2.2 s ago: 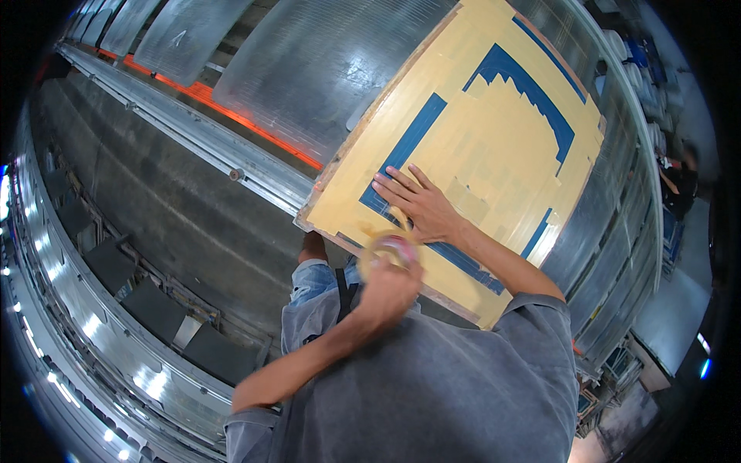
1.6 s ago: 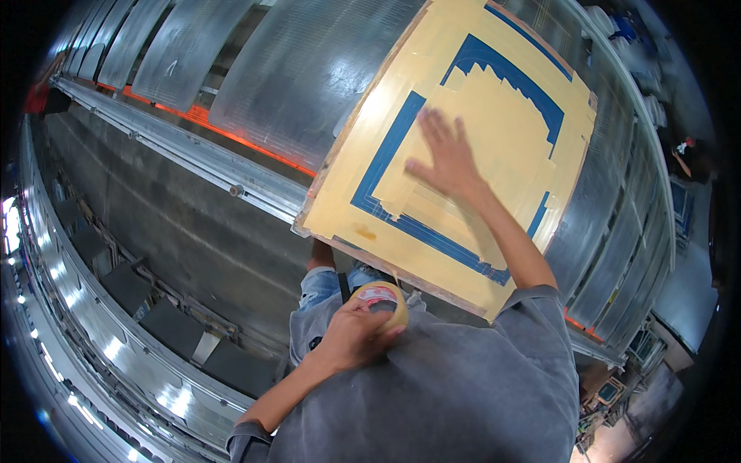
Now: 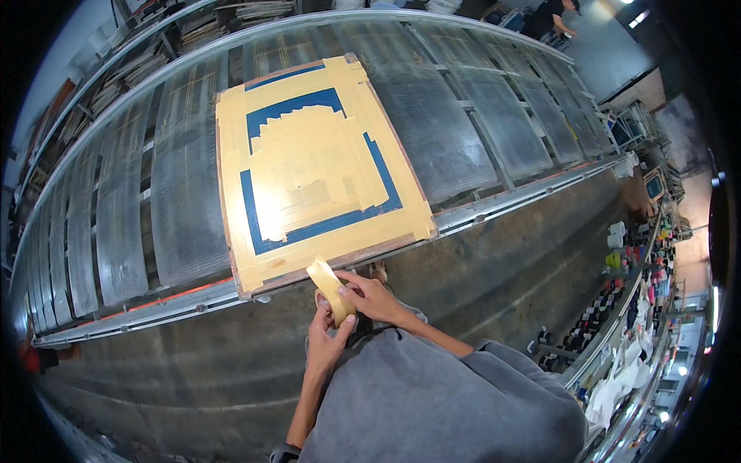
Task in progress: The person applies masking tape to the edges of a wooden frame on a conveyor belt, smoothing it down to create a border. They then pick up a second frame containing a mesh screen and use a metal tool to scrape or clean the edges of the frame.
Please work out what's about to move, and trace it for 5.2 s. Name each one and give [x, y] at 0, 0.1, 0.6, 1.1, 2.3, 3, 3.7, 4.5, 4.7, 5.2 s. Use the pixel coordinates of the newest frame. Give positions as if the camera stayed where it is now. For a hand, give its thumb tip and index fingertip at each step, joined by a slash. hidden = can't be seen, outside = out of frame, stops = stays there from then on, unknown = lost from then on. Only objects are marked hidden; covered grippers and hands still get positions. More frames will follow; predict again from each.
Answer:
roll of tan masking tape: [333, 296] [340, 287] [412, 221] [393, 220] [433, 181] [431, 185] stops
left hand: [354, 319]/[345, 304] [366, 310]/[356, 294] [399, 251]/[388, 247] [348, 233]/[348, 234] [275, 242]/[271, 245] stops
right hand: [342, 292]/[338, 274] [349, 281]/[344, 262] [418, 222]/[404, 205] [388, 224]/[374, 203] [424, 181]/[429, 172] [422, 185]/[427, 177] stops

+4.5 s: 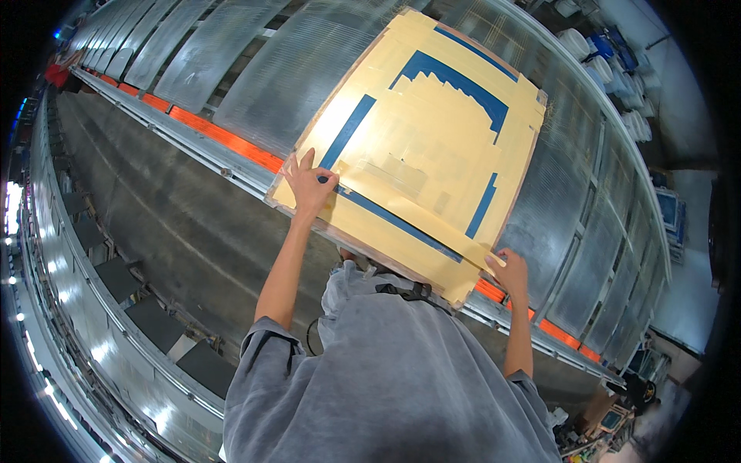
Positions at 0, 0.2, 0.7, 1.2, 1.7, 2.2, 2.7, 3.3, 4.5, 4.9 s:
left hand: [337, 178]/[333, 179] [336, 178]/[332, 178] [336, 178]/[332, 179] [334, 174]/[330, 174] [336, 177]/[332, 177] [335, 177]/[332, 178] [334, 178]/[331, 177] [332, 180]/[318, 175] [291, 146]/[266, 135] [343, 193]/[317, 174]

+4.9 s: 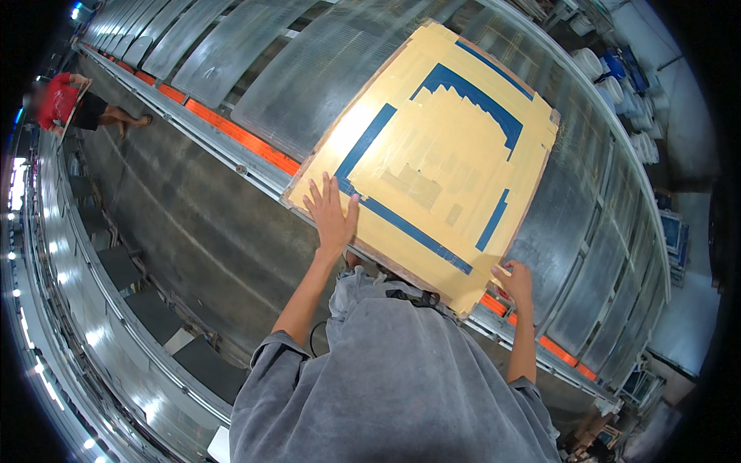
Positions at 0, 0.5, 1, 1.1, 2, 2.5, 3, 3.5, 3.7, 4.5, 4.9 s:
roll of tan masking tape: [500, 277] [513, 276] [536, 290] [537, 293] [546, 298] [516, 303] [524, 296] [508, 282] [504, 284] [504, 275] [500, 274]
left hand: [358, 198]/[333, 179] [414, 260]/[393, 213] [385, 207]/[391, 216] [380, 197]/[385, 205] [381, 192]/[378, 202] [378, 169]/[377, 178] [370, 169]/[358, 162] [357, 167]/[352, 165] [348, 172]/[342, 168] stops
right hand: [494, 270]/[505, 270] [506, 270]/[515, 271] [524, 278]/[529, 272] [526, 282]/[530, 272] [538, 287]/[542, 281] [511, 293]/[515, 289] [524, 290]/[528, 291] [508, 274]/[512, 276] [503, 275]/[508, 277] [498, 268]/[507, 273] [495, 269]/[506, 274]

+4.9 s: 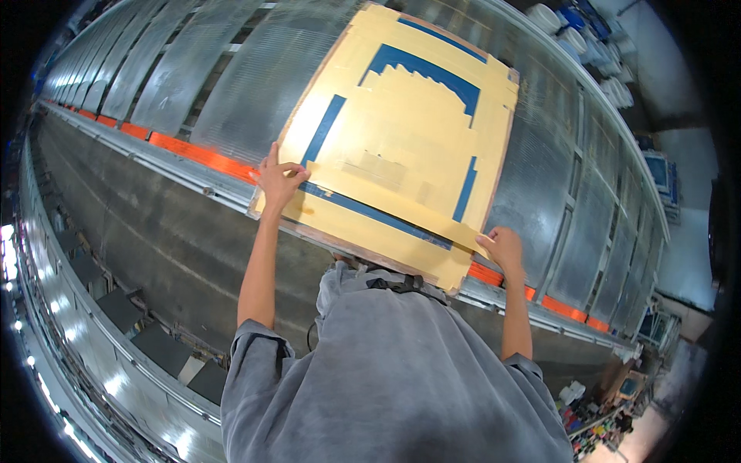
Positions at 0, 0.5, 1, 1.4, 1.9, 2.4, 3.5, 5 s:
roll of tan masking tape: [485, 244] [482, 246] [481, 245] [480, 244] [479, 244] [477, 242] [507, 243] [508, 241]
left hand: [309, 174]/[303, 170] [308, 173]/[301, 172] [308, 174]/[300, 172] [351, 193]/[346, 165] [440, 257]/[446, 220] [441, 253]/[447, 218] [438, 251]/[440, 223] [326, 162]/[325, 160]
right hand: [478, 240]/[491, 242] [474, 240]/[489, 243] [472, 240]/[488, 243] [471, 241]/[487, 244] [469, 239]/[484, 245] [467, 237]/[481, 240] [496, 246]/[511, 242] [311, 194]/[331, 161]

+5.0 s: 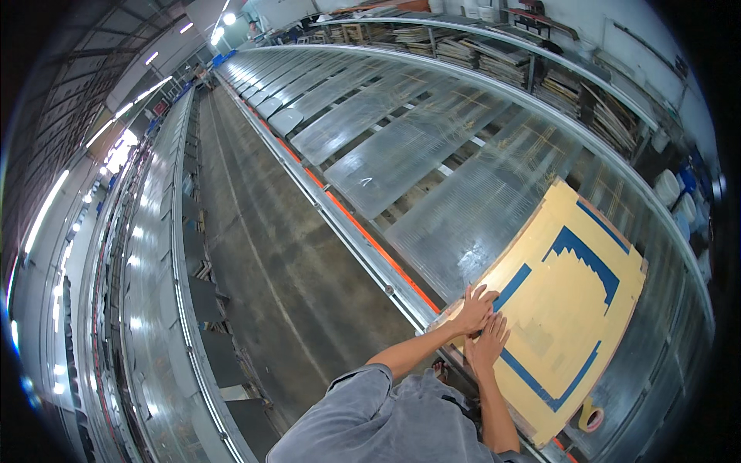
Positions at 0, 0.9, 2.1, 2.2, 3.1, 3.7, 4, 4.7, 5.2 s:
roll of tan masking tape: [592, 418] [592, 418] [592, 418] [592, 418] [592, 418] [592, 418] [592, 415] [588, 457] outside
left hand: [489, 313]/[488, 310] [490, 317]/[490, 313] [461, 302]/[446, 284] [462, 301]/[446, 283] [444, 291]/[434, 286] [433, 296]/[429, 297] [495, 367]/[497, 363] [553, 453]/[558, 444] outside
right hand: [468, 334]/[495, 314] [466, 333]/[496, 314] [464, 328]/[487, 311] [464, 328]/[488, 311] [463, 373]/[492, 355] [577, 427]/[587, 426] [573, 423]/[586, 418] [591, 456]/[585, 450] outside

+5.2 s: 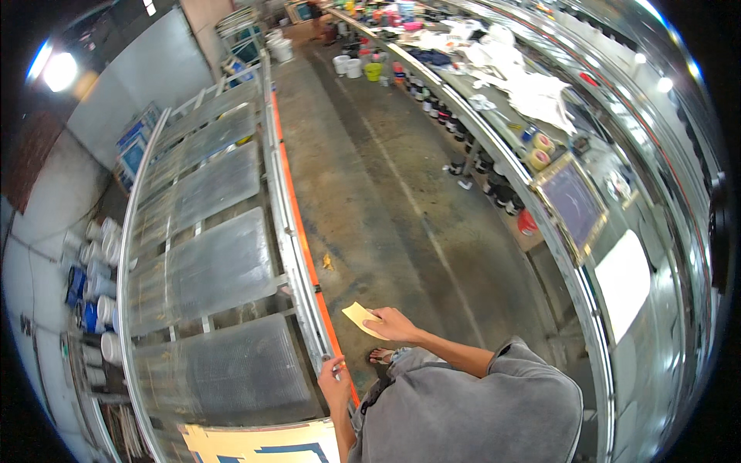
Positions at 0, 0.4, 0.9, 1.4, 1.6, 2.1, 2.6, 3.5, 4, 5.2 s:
roll of tan masking tape: [374, 323] [397, 353] [444, 357] [498, 337] [519, 318] [551, 288] [526, 238] [505, 115] stops
left hand: [343, 368]/[341, 358] [384, 377]/[381, 372] [401, 380]/[402, 378] [453, 348]/[452, 344] [483, 325]/[482, 322] [513, 299]/[512, 297] [493, 222]/[496, 227] [440, 165]/[437, 166] [459, 130]/[458, 130] [464, 147]/[463, 147]
right hand: [364, 325]/[367, 317] [394, 355]/[396, 351] [438, 359]/[441, 349] [494, 340]/[493, 327] [516, 324]/[514, 314] [546, 293]/[541, 297] [522, 245]/[520, 249] [503, 120]/[503, 116] [469, 121]/[466, 127] [494, 158]/[504, 161]

